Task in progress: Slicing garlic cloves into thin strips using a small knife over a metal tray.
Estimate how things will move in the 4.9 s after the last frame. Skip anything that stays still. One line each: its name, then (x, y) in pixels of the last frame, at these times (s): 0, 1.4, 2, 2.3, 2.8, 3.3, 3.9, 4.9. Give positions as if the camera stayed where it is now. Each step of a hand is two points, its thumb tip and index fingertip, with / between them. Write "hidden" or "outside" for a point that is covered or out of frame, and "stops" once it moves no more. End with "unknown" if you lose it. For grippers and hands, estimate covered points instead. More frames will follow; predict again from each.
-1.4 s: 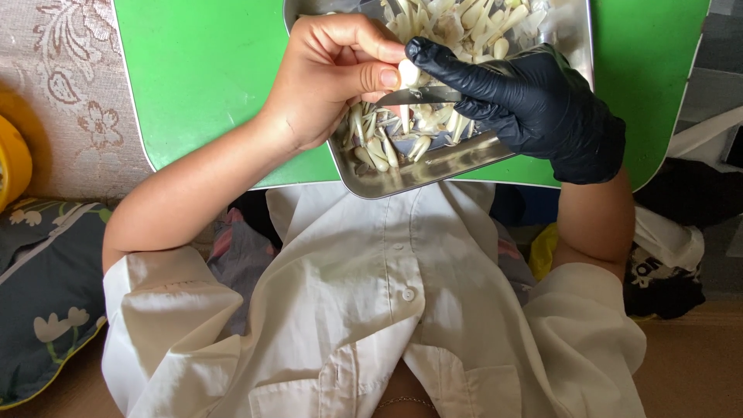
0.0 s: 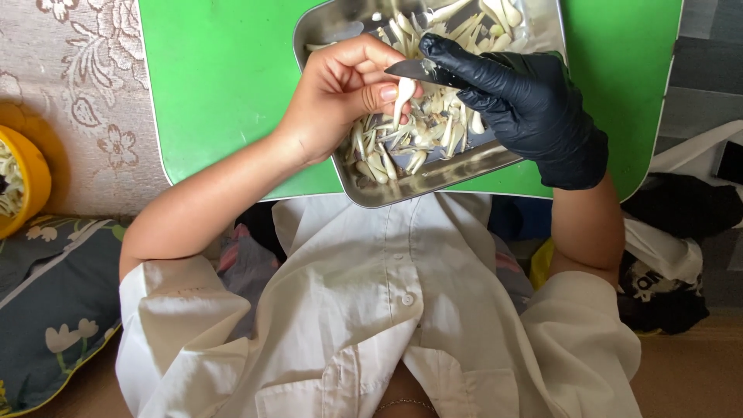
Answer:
small knife: (427, 72) (420, 106) (419, 102) stops
left hand: (400, 96)/(406, 72) (399, 97)/(388, 86) (401, 92)/(392, 86) stops
right hand: (465, 95)/(437, 48) (448, 115)/(422, 83) (451, 115)/(422, 78) (450, 114)/(420, 79) (447, 115)/(422, 77) (451, 116)/(425, 77) (449, 117)/(420, 71) (452, 116)/(425, 81)

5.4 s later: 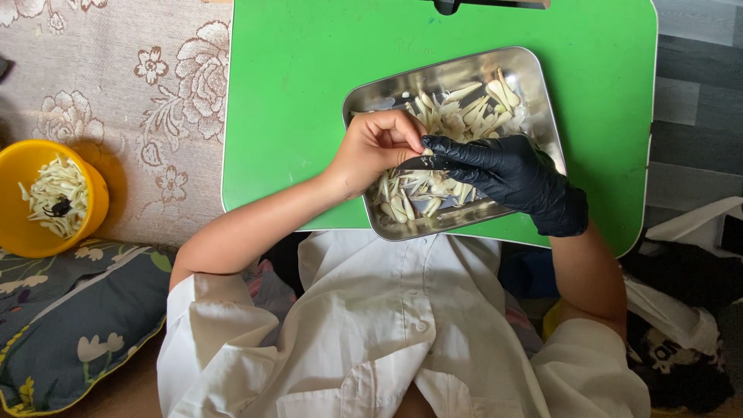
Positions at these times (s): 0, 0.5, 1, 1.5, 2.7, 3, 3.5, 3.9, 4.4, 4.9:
small knife: (431, 163) (433, 156) (435, 160) (432, 158) (428, 166) (432, 156) (446, 144) (432, 186) stops
peeled garlic clove: (427, 152) (426, 147) (427, 145) (425, 146) (426, 156) (427, 162) (416, 142) (419, 145) (424, 154) (423, 155)
left hand: (420, 157)/(415, 149) (419, 153)/(418, 141) (418, 147)/(422, 136) (417, 148)/(419, 142) (421, 158)/(419, 157) (421, 156)/(421, 151) (414, 140)/(427, 128) (415, 144)/(425, 129) (421, 156)/(431, 141) (421, 156)/(430, 142)
right hand: (459, 174)/(438, 147) (462, 172)/(439, 144) (460, 171)/(441, 136) (457, 171)/(437, 142) (453, 173)/(438, 152) (457, 167)/(442, 142) (466, 161)/(460, 140) (459, 192)/(446, 174) (458, 190)/(445, 168) (459, 188)/(444, 167)

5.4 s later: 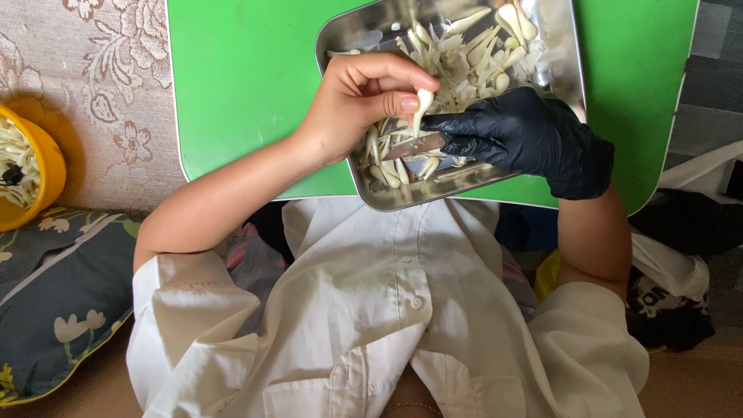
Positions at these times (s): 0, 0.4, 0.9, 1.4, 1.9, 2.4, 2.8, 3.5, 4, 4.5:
small knife: (423, 144) (422, 145) (422, 142) (426, 132) (426, 132) (427, 131) (425, 144) (425, 148) (427, 128) (426, 127)
left hand: (419, 108)/(431, 87) (421, 109)/(435, 88) (420, 109)/(436, 90) (419, 106)/(432, 85) (420, 109)/(428, 92) (421, 111)/(426, 91) (422, 112)/(417, 92) (421, 111)/(414, 91) (418, 103)/(420, 87) (423, 110)/(409, 97)
right hand: (460, 148)/(443, 125) (456, 146)/(439, 124) (456, 143)/(443, 119) (458, 137)/(447, 111) (457, 134)/(444, 110) (457, 136)/(441, 110) (461, 147)/(441, 124) (456, 152)/(440, 125) (459, 138)/(443, 112) (456, 133)/(446, 108)

